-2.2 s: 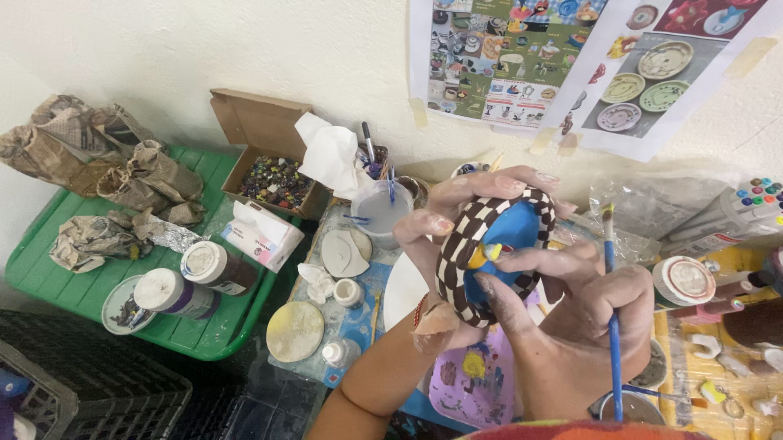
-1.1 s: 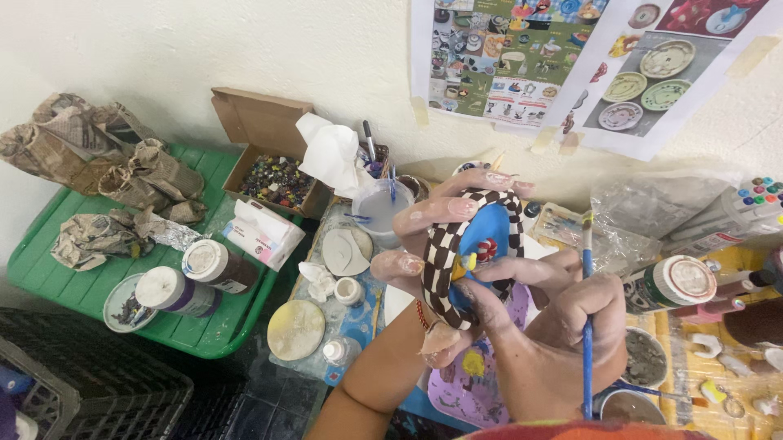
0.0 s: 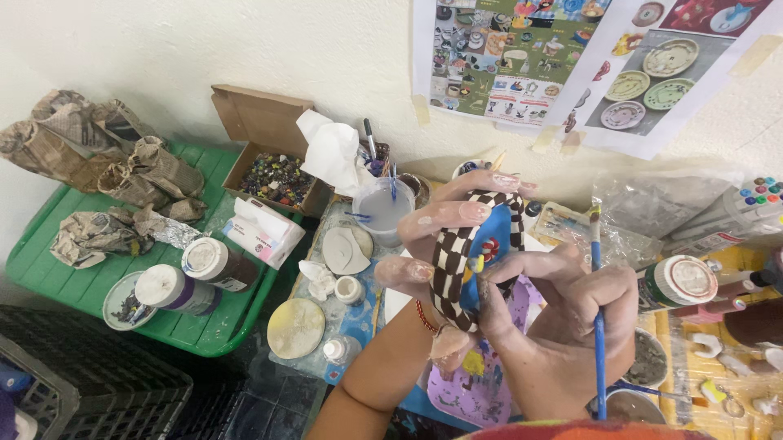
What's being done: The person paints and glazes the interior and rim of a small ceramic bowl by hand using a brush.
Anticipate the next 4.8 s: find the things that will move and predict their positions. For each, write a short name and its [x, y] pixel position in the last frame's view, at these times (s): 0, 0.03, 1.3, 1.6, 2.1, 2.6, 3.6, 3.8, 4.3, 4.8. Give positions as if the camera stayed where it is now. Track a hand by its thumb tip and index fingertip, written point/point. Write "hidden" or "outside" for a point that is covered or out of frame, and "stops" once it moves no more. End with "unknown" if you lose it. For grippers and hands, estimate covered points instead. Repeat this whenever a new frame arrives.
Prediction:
checkered ceramic bowl with blue interior: [476, 259] [475, 258] [475, 257] [475, 257] [477, 255] [476, 253] [525, 238] [527, 242] [526, 244] [512, 207]
blue-handled paintbrush: [598, 314] [598, 314] [606, 317] [609, 318] [610, 317] [607, 316] [684, 306] [689, 305] [667, 307] [700, 375]
left hand: [470, 281]/[446, 236] [468, 296]/[441, 245] [454, 343]/[432, 253] [481, 309]/[437, 256] [496, 294]/[440, 255] [477, 309]/[437, 249] [457, 232]/[497, 189] [463, 243]/[508, 181] [456, 247]/[508, 189] [456, 188]/[489, 162]
right hand: [485, 289]/[566, 305] [484, 289]/[565, 306] [483, 285]/[561, 288] [486, 284]/[561, 287] [488, 281]/[562, 287] [487, 280]/[560, 285] [549, 245]/[624, 296] [536, 249]/[619, 299] [535, 253]/[608, 309] [591, 342]/[669, 323]

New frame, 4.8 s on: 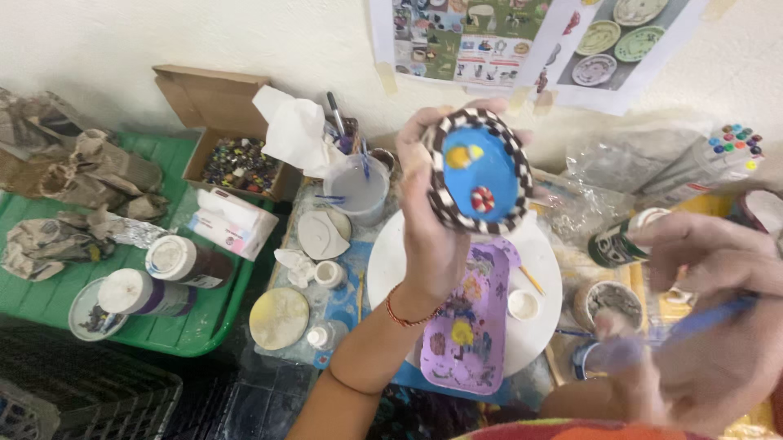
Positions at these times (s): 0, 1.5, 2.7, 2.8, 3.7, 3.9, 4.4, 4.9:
checkered ceramic bowl with blue interior: [478, 170] [491, 169] [494, 230] [507, 231] [520, 240] [519, 242] stops
blue-handled paintbrush: [679, 328] [484, 375] [478, 351] stops
left hand: [419, 154]/[451, 123] [429, 142]/[481, 105] [431, 187]/[515, 176] [454, 189]/[529, 173] [414, 247]/[507, 185] [415, 239]/[507, 190] [403, 260]/[508, 190] [409, 272]/[507, 190]
right hand: [566, 299]/[639, 272] [485, 407]/[484, 370] [541, 286]/[561, 279] [590, 260]/[616, 251] [506, 242]/[584, 144] [509, 240]/[585, 148] [508, 244]/[585, 156] [509, 252]/[586, 170]

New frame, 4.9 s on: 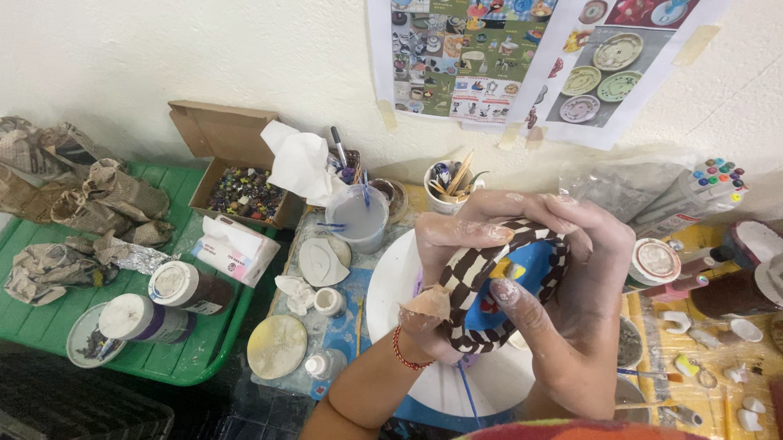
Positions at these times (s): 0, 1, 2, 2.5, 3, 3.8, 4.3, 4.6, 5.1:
checkered ceramic bowl with blue interior: [504, 285] [502, 279] [520, 274] [522, 269] [507, 246] [508, 253] [521, 256] [528, 255] [528, 253]
left hand: [401, 309]/[492, 234] [475, 336]/[512, 243] [510, 303]/[538, 239] [503, 279]/[544, 223] [480, 238]/[514, 199] [479, 230]/[533, 208] [518, 251]/[545, 209] [539, 253]/[550, 205] [538, 250]/[547, 204]
right hand: [498, 288]/[566, 213] [519, 282]/[545, 275] [533, 265]/[565, 262] [562, 256]/[584, 270] [622, 244]/[636, 235] [531, 260]/[553, 243] [539, 260]/[566, 248] [544, 260]/[572, 240] [535, 256]/[564, 246]

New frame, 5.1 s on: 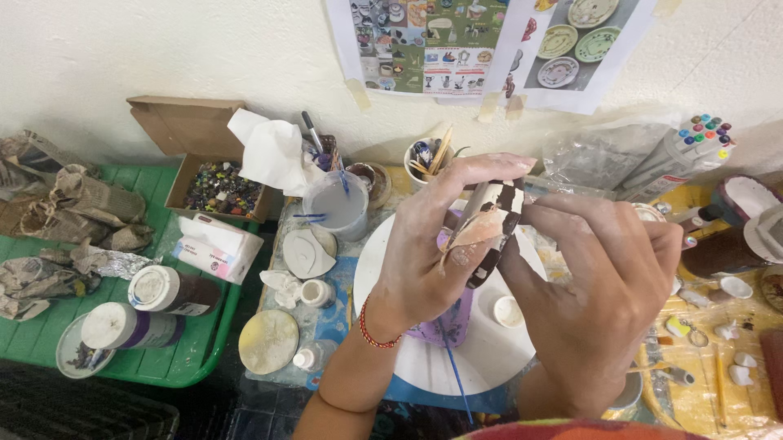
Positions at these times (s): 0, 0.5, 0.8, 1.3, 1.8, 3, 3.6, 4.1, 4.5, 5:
checkered ceramic bowl with blue interior: [493, 230] [486, 231] [487, 229] [489, 230] [492, 231] [497, 232] [496, 235] [490, 241] [472, 239] [455, 211]
left hand: [499, 226]/[508, 177] [488, 225]/[501, 178] [481, 228]/[504, 178] [481, 230]/[511, 175] [493, 238]/[510, 181] [507, 239]/[522, 186] [500, 240]/[523, 190] [477, 237]/[519, 198] [427, 203]/[507, 196] [392, 158]/[479, 159]
right hand: [504, 231]/[530, 220] [515, 228]/[532, 221] [503, 229]/[526, 220] [501, 232]/[525, 221] [505, 235]/[530, 218] [507, 234]/[533, 220] [508, 233]/[535, 215] [519, 228]/[540, 214] [542, 241]/[564, 227] [618, 180]/[649, 148]

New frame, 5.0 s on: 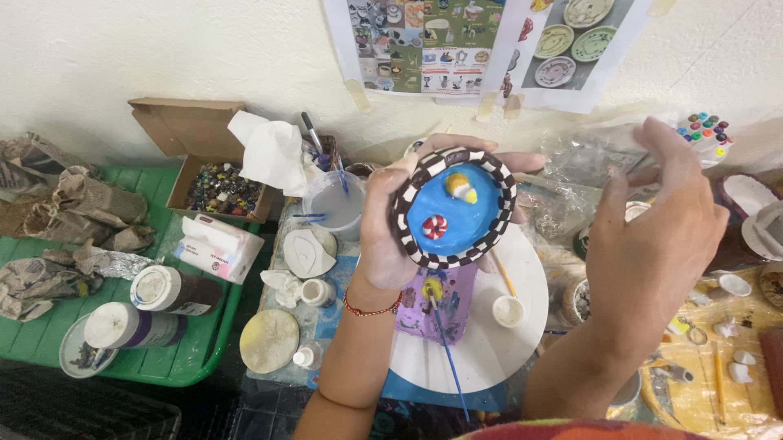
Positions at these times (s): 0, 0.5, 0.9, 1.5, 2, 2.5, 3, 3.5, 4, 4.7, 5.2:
checkered ceramic bowl with blue interior: [454, 208] [463, 223] [475, 229] [478, 228] [479, 229] [477, 229] [456, 214] [472, 215] [488, 222] [491, 228] [469, 223]
left hand: [393, 156]/[478, 158] [409, 188]/[500, 180] [445, 210]/[504, 187] [473, 208]/[504, 184] [477, 204]/[504, 183] [463, 204]/[506, 185] [398, 174]/[494, 162] [394, 191]/[495, 176] [432, 232]/[509, 185] [428, 242]/[515, 195] [400, 190]/[502, 186]
right hand: [616, 179]/[646, 147] [572, 194]/[575, 183] [500, 212]/[522, 201] [509, 221]/[521, 207] [509, 209]/[524, 203] [525, 202]/[537, 202] [590, 200]/[608, 193] [529, 220]/[569, 217] [517, 223]/[566, 189] [526, 227]/[566, 185] [528, 235]/[563, 211]

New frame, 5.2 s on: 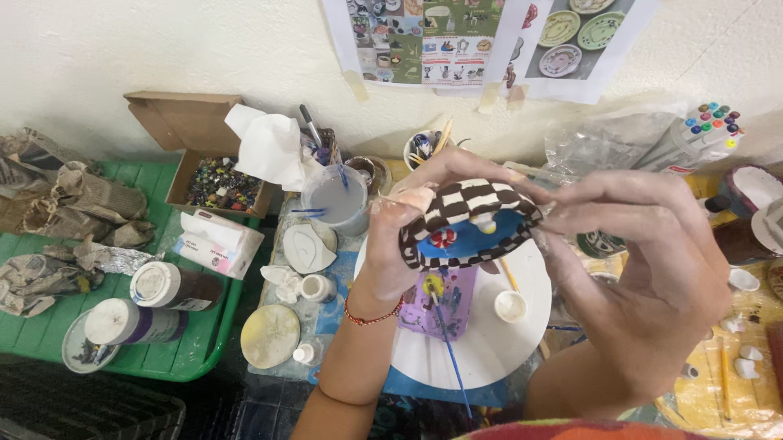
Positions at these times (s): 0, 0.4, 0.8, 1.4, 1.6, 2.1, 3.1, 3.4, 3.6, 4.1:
checkered ceramic bowl with blue interior: [471, 224] [483, 237] [491, 240] [488, 240] [492, 243] [489, 241] [484, 239] [485, 241] [480, 242] [442, 211]
left hand: [396, 191]/[506, 184] [422, 224]/[513, 211] [423, 244]/[519, 214] [419, 238]/[516, 213] [436, 245]/[525, 213] [410, 238]/[514, 218] [426, 275]/[499, 190] [442, 289]/[495, 192] [438, 282]/[488, 193] [373, 145]/[460, 162]
right hand: [533, 234]/[571, 210] [520, 246]/[580, 228] [525, 243]/[580, 227] [525, 243]/[579, 234] [527, 242]/[578, 233] [528, 247]/[575, 236] [510, 239]/[525, 222] [500, 234]/[522, 222] [498, 228]/[517, 225] [619, 198]/[645, 190]

